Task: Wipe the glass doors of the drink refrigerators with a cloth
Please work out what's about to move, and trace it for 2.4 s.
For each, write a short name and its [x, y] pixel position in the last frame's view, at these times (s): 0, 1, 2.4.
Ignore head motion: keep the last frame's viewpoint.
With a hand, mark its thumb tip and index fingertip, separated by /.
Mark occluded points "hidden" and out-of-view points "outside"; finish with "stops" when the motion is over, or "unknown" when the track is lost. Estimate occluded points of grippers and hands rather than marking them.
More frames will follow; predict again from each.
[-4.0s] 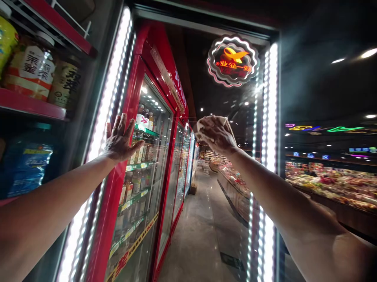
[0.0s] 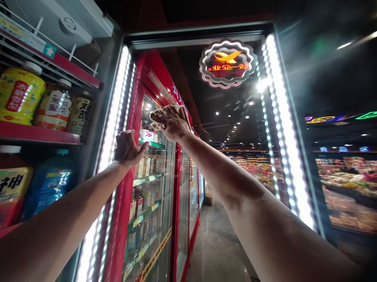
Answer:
beige cleaning cloth: hidden [210, 131] [268, 139]
left hand: [148, 142]/[134, 130] [151, 136]/[139, 122] [152, 137]/[142, 123]

